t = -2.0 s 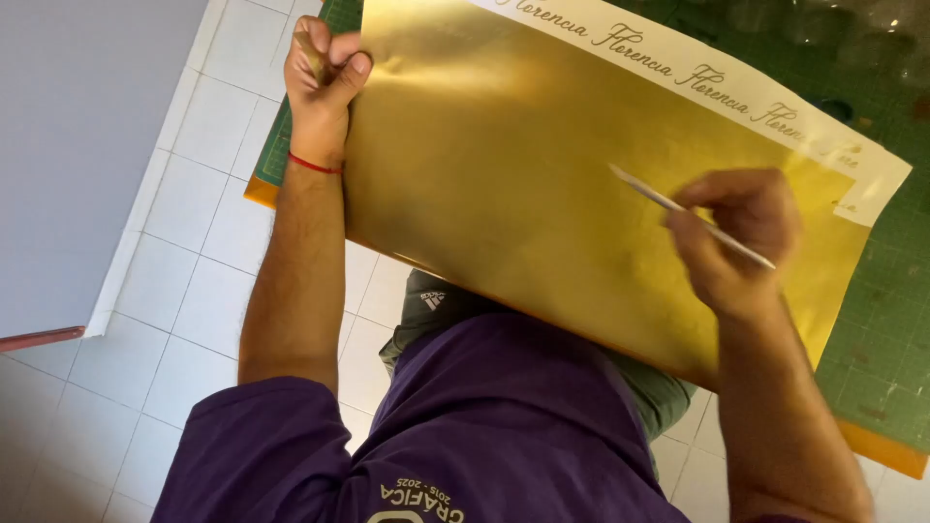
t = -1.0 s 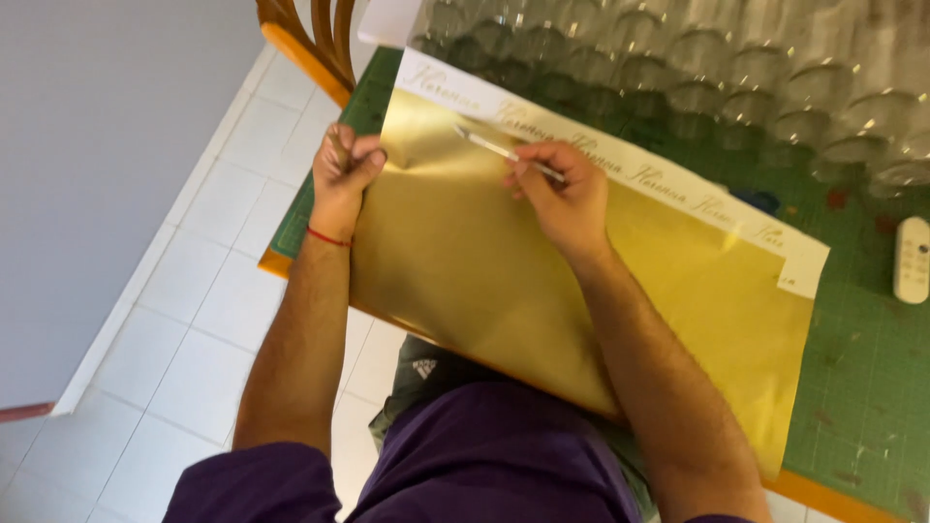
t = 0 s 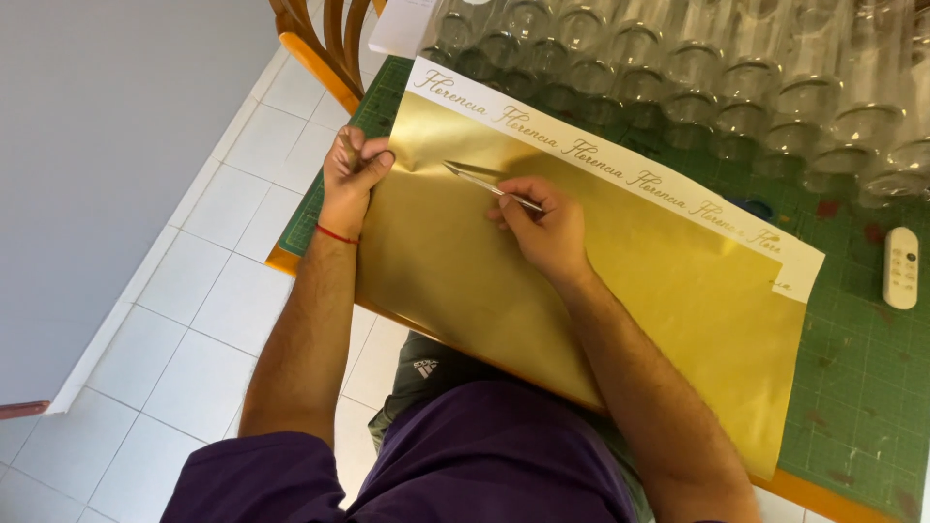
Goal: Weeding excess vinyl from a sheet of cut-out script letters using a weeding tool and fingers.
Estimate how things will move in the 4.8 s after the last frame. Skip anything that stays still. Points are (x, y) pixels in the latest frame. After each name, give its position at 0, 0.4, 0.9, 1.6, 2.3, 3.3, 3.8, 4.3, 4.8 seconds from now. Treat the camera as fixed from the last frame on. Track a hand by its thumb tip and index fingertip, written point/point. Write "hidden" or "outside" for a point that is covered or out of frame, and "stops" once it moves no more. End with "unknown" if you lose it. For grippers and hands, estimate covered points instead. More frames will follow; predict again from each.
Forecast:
gold vinyl sheet with script lettering: (584, 264) (585, 262) (583, 259) (580, 249) (573, 246) (564, 253) stops
silver craft knife: (494, 189) (490, 205) (479, 210) (532, 195) (558, 210) (618, 178) (644, 209) (629, 235) (621, 255)
small gold vinyl scrap: (349, 153) (349, 152) (349, 150) (340, 153) stops
right hand: (508, 200)/(504, 191) (500, 214)/(498, 207) (490, 219)/(481, 211) (550, 204)/(546, 196) (574, 221)/(571, 208) (640, 193)/(638, 176) (665, 223)/(664, 207) (648, 248)/(645, 233) (640, 268)/(637, 256)

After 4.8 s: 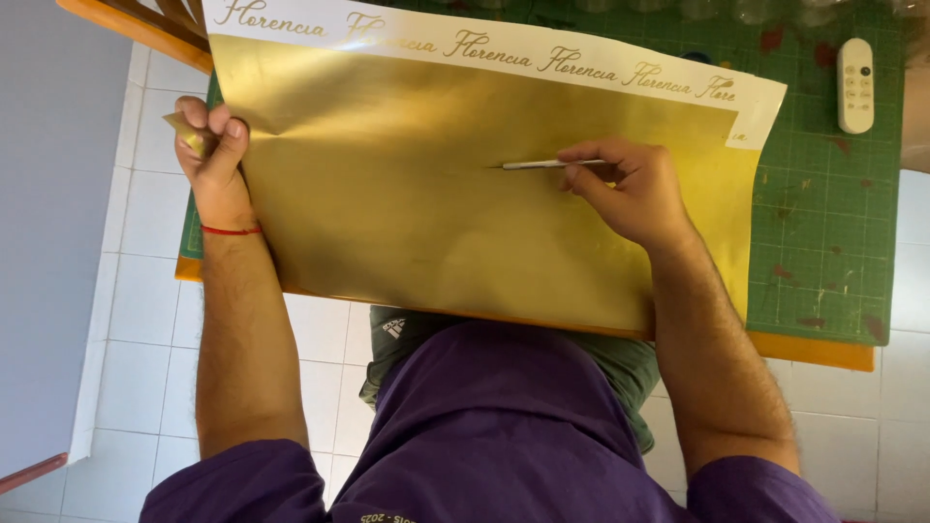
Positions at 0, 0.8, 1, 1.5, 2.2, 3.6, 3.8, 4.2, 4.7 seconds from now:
gold vinyl sheet with script lettering: (491, 174) (465, 166) (464, 165) (468, 166) (471, 166) (459, 155) stops
silver craft knife: (549, 163) (636, 152) (635, 151) (669, 119) (664, 122) (768, 143) (748, 159) (753, 161) (797, 192)
left hand: (241, 122)/(197, 128) (236, 123)/(195, 131) (235, 125)/(194, 133) (234, 124)/(194, 135) (235, 125)/(197, 132) (218, 122)/(205, 123) (225, 126)/(217, 101) (222, 126)/(210, 130) (232, 126)/(227, 118)
right hand: (572, 171)/(567, 159) (656, 161)/(650, 153) (654, 161)/(646, 152) (693, 129)/(692, 120) (688, 132)/(687, 124) (792, 150)/(786, 144) (768, 163)/(767, 157) (768, 164)/(770, 159) (826, 193)/(828, 190)

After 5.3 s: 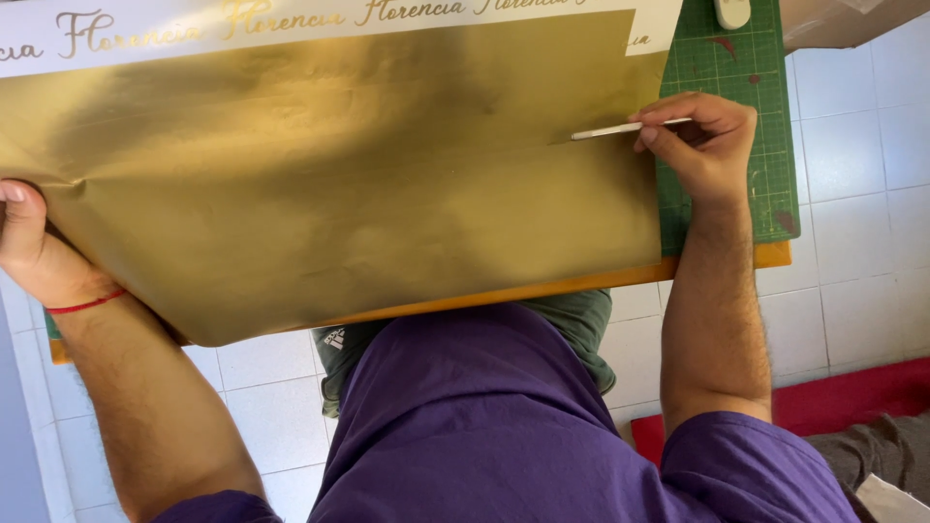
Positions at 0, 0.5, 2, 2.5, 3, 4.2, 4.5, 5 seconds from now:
gold vinyl sheet with script lettering: (343, 148) (342, 150) (343, 195) stops
silver craft knife: (625, 128) (624, 121) (710, 170) (727, 132) (700, 138) (638, 21) (675, 19) (673, 19)
small gold vinyl scrap: hidden hidden hidden hidden hidden (574, 93) (605, 86) (605, 80)
right hand: (640, 129)/(646, 123) (640, 123)/(646, 118) (715, 161)/(736, 161) (771, 141)/(729, 139) (723, 137)/(695, 141) (577, 79)/(618, 73) (615, 64)/(644, 52) (628, 60)/(644, 52)

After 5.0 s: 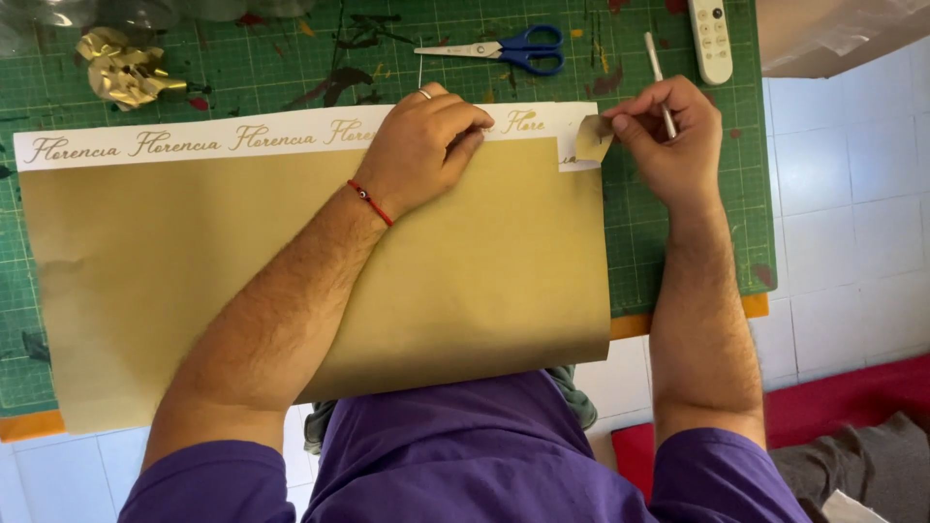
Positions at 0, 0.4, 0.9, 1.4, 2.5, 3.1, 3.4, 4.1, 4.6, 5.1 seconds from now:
silver craft knife: (660, 84) (660, 67) (678, 100) (630, 171) (609, 198) (619, 191) (627, 188) (617, 196) (617, 187) (622, 184)
small gold vinyl scrap: (591, 139) (603, 129) (606, 127) stops
left hand: (479, 133)/(485, 131) (480, 135)/(485, 132) (504, 204)/(496, 133) (506, 189)/(490, 130) (482, 146)/(493, 130) (484, 149)/(491, 132) (483, 148)/(491, 131) (483, 149)/(491, 131) (483, 149)/(491, 133) (490, 144)/(496, 132)
right hand: (614, 119)/(630, 115) (590, 132)/(621, 109) (671, 105)/(638, 122) (593, 152)/(621, 157) (584, 185)/(596, 188) (592, 175)/(603, 183) (599, 173)/(610, 179) (588, 183)/(600, 188) (592, 173)/(606, 179) (591, 166)/(606, 174)

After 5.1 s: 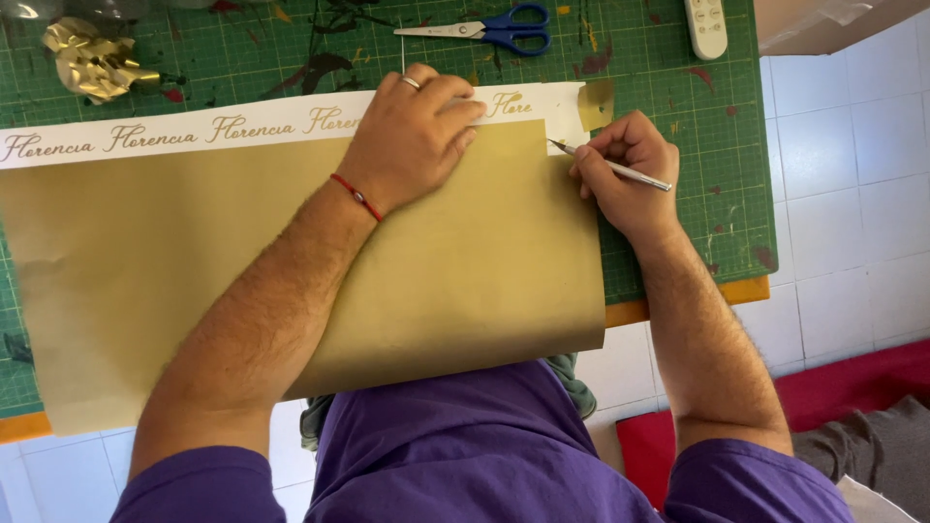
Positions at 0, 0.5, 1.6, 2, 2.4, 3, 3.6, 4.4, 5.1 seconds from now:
silver craft knife: (612, 166) (610, 166) (612, 166) (625, 130) stops
left hand: (474, 129)/(480, 115) (550, 191)/(552, 159) (547, 188)/(548, 151) (542, 189)/(546, 151) (542, 191)/(547, 152) (547, 192)/(546, 153) (546, 194)/(546, 153) stops
right hand: (580, 148)/(595, 156) (582, 152)/(590, 152) (582, 153)/(591, 145) (588, 121)/(581, 125) (583, 123)/(576, 130) (593, 118)/(586, 132) (591, 119)/(586, 134) (585, 120)/(584, 133) (583, 120)/(583, 134)

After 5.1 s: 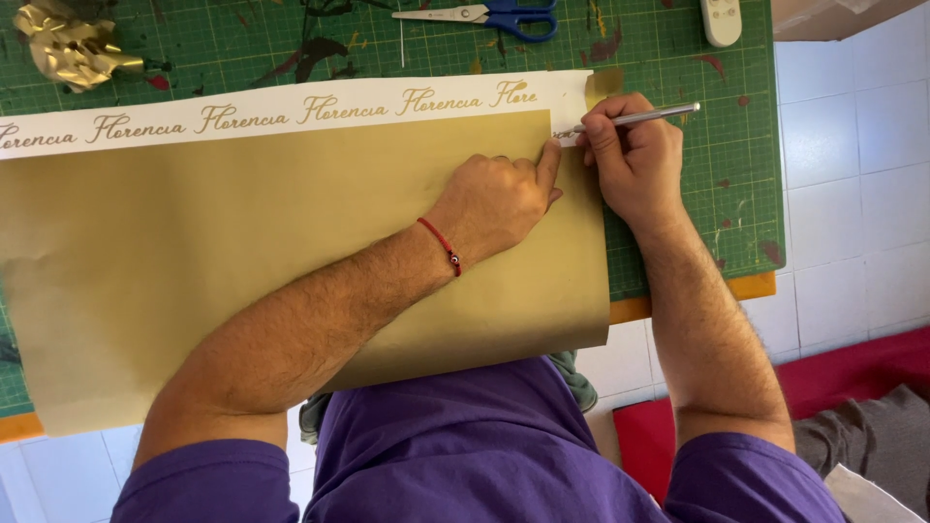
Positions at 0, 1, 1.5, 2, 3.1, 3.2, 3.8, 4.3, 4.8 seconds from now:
silver craft knife: (629, 119) (622, 156) stops
left hand: (555, 193)/(550, 142) (548, 174)/(522, 150) (547, 173)/(533, 129) (546, 174)/(538, 136) (546, 176)/(546, 132) (547, 175)/(543, 132) (550, 172)/(541, 147) stops
right hand: (590, 112)/(589, 125) (587, 143)/(595, 145) stops

